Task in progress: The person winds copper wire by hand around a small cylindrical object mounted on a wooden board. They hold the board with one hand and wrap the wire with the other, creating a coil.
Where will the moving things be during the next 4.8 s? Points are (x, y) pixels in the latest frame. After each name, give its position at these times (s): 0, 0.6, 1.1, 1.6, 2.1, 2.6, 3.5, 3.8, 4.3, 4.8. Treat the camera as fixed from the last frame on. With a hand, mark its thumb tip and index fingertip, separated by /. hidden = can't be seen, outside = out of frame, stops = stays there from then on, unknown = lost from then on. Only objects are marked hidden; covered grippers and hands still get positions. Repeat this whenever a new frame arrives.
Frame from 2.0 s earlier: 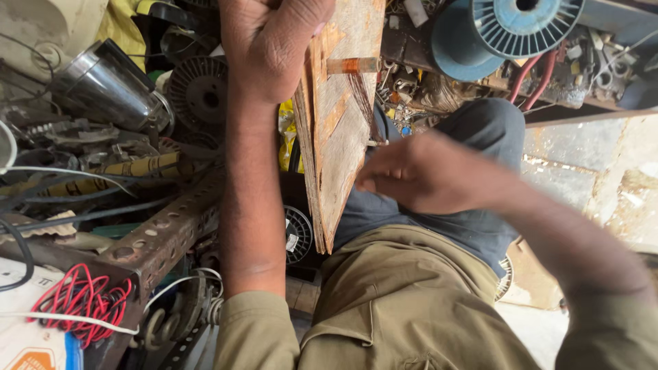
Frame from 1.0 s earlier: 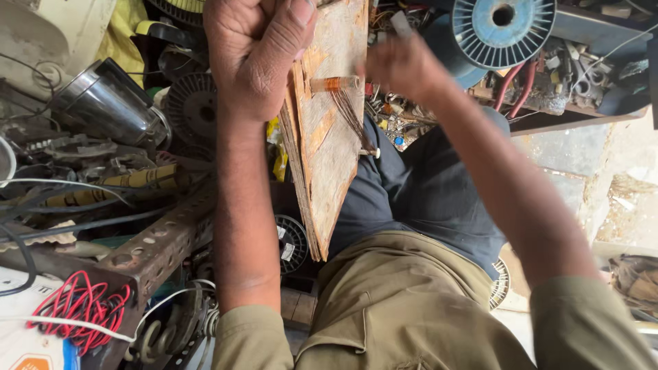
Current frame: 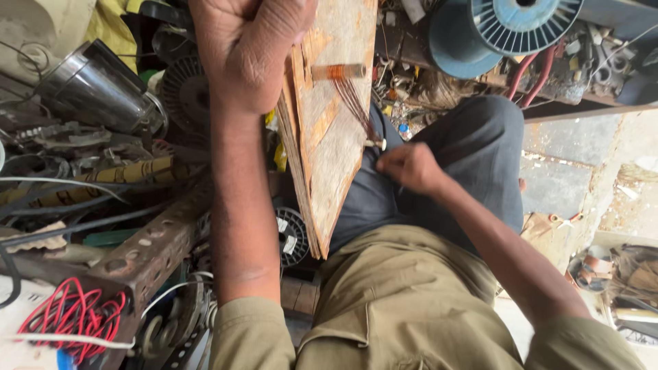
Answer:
plywood winding board with pegs: (325, 117) (327, 118) (346, 123) (328, 112) (333, 125) (346, 121) (337, 118) (343, 117) (332, 114) (351, 121)
copper wire coil: (353, 103) (348, 101) (364, 106) (347, 98) (353, 102) (358, 85) (344, 98) (360, 97) (355, 93) (365, 101)
left hand: outside/(301, 29) outside/(296, 16) outside/(324, 21) outside/(296, 29) outside/(319, 13) outside outside/(303, 24) outside/(311, 36) outside/(307, 25) outside/(331, 27)
right hand: (377, 162)/(376, 156) (376, 112)/(377, 113) (377, 88)/(372, 82) (372, 175)/(370, 169) (373, 105)/(371, 111) (378, 139)/(379, 133) (374, 137)/(385, 140) (387, 181)/(382, 179) (382, 139)/(384, 135) (384, 32)/(388, 28)

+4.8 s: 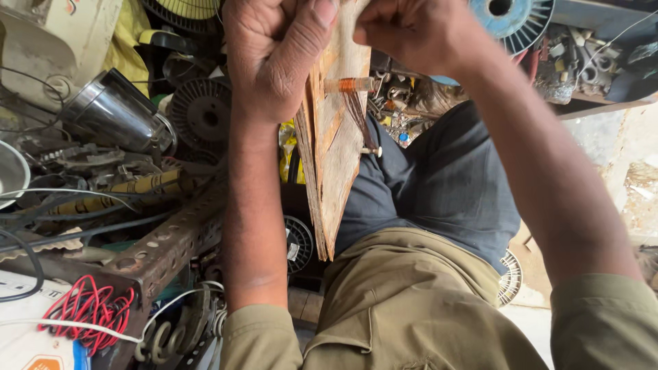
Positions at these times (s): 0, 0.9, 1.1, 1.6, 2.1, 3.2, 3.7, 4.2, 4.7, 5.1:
copper wire coil: (356, 111) (354, 110) (361, 112) (356, 107) (355, 107) hidden (358, 112) (351, 110) (350, 89) (357, 110)
left hand: (319, 5)/(312, 44) (312, 4)/(311, 41) (312, 16)/(311, 45) (319, 2)/(318, 42) (308, 12)/(308, 40) (331, 6)/(330, 36) (323, 3)/(314, 44) (308, 11)/(308, 40) (331, 10)/(328, 43) (303, 14)/(304, 52)
right hand: (369, 48)/(372, 44) (377, 107)/(381, 108) (390, 163)/(389, 162) (359, 55)/(360, 61) (373, 190)/(372, 187) unknown

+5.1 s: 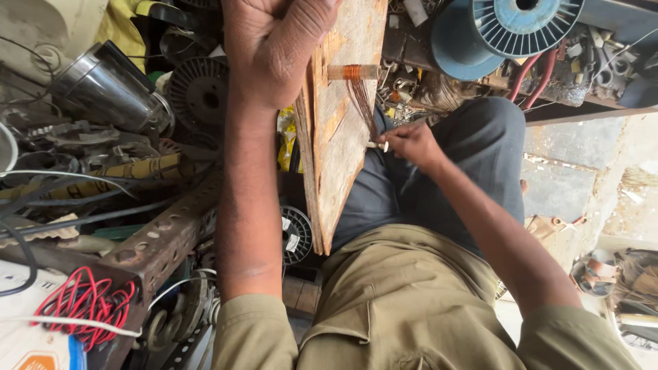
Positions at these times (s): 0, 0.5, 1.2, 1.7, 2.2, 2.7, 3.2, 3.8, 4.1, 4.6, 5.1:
plywood winding board with pegs: (336, 115) (351, 124) (349, 122) (347, 116) (345, 124) (346, 124) (355, 124) (347, 123) (356, 118) (343, 119) (352, 131)
copper wire coil: (362, 102) (374, 107) (372, 98) (370, 101) (357, 101) (358, 103) (375, 104) (371, 97) (381, 97) (368, 90) (360, 100)
left hand: outside/(322, 35) outside/(354, 34) outside/(352, 34) outside/(337, 30) outside outside outside/(366, 13) outside/(355, 7) outside/(365, 21) outside/(357, 0) (387, 29)/(372, 40)
right hand: (383, 143)/(381, 143) (400, 66)/(403, 69) (402, 130)/(395, 132) (384, 156)/(387, 157) (397, 137)/(392, 147) (390, 136)/(391, 136) (388, 164)/(386, 160) (385, 139)/(384, 135) (391, 175)/(384, 170) (380, 115)/(382, 117) (373, 128)/(373, 132)

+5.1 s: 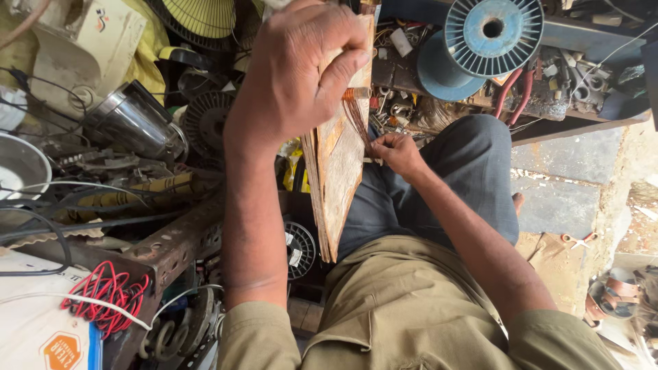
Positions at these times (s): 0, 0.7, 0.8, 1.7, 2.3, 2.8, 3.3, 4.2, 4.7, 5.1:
plywood winding board with pegs: (338, 138) (366, 153) (364, 151) (357, 143) (364, 141) (353, 173) (363, 151) (359, 131) (358, 128) (362, 140)
copper wire coil: (358, 120) (361, 131) (360, 129) (366, 116) (374, 123) (372, 129) (374, 121) (339, 95) (362, 118) (369, 121)
left hand: (362, 50)/(350, 59) (369, 95)/(363, 97) (361, 88)/(357, 90) (371, 78)/(362, 78) (370, 99)/(363, 96) (380, 92)/(371, 91) (375, 78)/(367, 80) (342, 82)/(327, 80) (336, 84)/(325, 81) (345, 86)/(333, 79)
right hand: (372, 145)/(372, 149) (372, 143)/(373, 149) (374, 142)/(376, 149) (365, 198)/(363, 196) (376, 49)/(376, 51) (377, 163)/(379, 161) (392, 98)/(389, 100) (343, 143)/(346, 144) (362, 70)/(360, 76) (349, 61)/(347, 71)

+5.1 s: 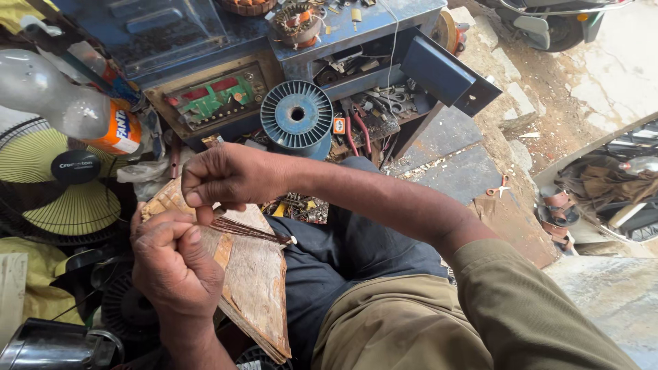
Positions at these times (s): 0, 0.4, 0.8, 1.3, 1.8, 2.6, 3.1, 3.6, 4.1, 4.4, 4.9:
plywood winding board with pegs: (234, 252) (218, 247) (216, 249) (226, 240) (232, 264) (222, 276) (230, 277) (229, 293) (209, 262) (212, 261) (234, 288)
copper wire coil: (242, 229) (236, 231) (234, 235) (262, 218) (244, 233) (275, 212) (270, 215) (297, 216) (263, 202) (266, 199) (238, 222)
left hand: (192, 224)/(179, 226) (176, 230)/(164, 233) (174, 233)/(161, 237) (194, 217)/(187, 219) (199, 206)/(197, 211) (193, 205)/(187, 215) (206, 208)/(198, 216) (213, 206)/(202, 212) (159, 213)/(156, 220) (169, 206)/(167, 212) (216, 208)/(201, 214)
right hand: (193, 200)/(200, 205) (264, 223)/(269, 221) (290, 203)/(292, 214) (306, 245)/(302, 240) (224, 224)/(226, 221) (309, 257)/(306, 254) (266, 190)/(261, 193) (311, 232)/(314, 233) (309, 206)/(313, 210) (310, 231)/(314, 228) (269, 238)/(263, 240)

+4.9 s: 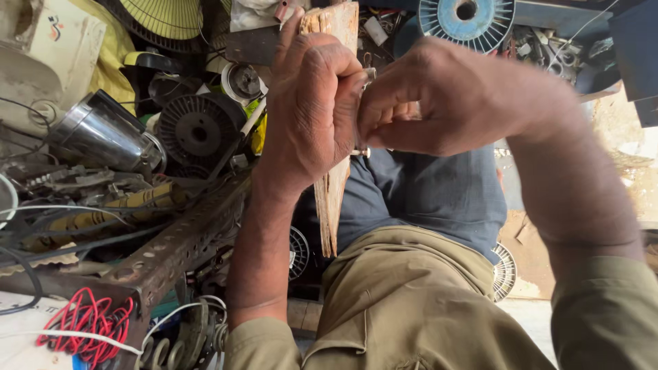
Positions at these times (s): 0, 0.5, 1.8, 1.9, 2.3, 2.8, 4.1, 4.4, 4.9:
plywood winding board with pegs: (335, 170) (332, 162) (324, 133) (332, 148) (335, 136) (345, 160) (327, 172) (344, 138) (333, 131)
copper wire coil: (362, 103) (355, 122) (340, 112) (348, 108) (348, 114) (359, 118) (354, 125) (350, 116) (344, 106)
left hand: (364, 72)/(344, 70) (338, 71)/(333, 72) (309, 52)/(303, 56) (331, 63)/(324, 66) (329, 66)/(322, 68) (355, 65)/(345, 70) (344, 69)/(337, 73) (343, 72)/(335, 74) (326, 58)/(317, 64)
right hand: (384, 139)/(376, 138) (358, 104)/(355, 98) (364, 191)/(362, 188) (369, 184)/(365, 183) (358, 119)/(361, 120) (376, 77)/(378, 80) (359, 182)/(359, 179) (346, 61)/(348, 64) (365, 173)/(365, 171)

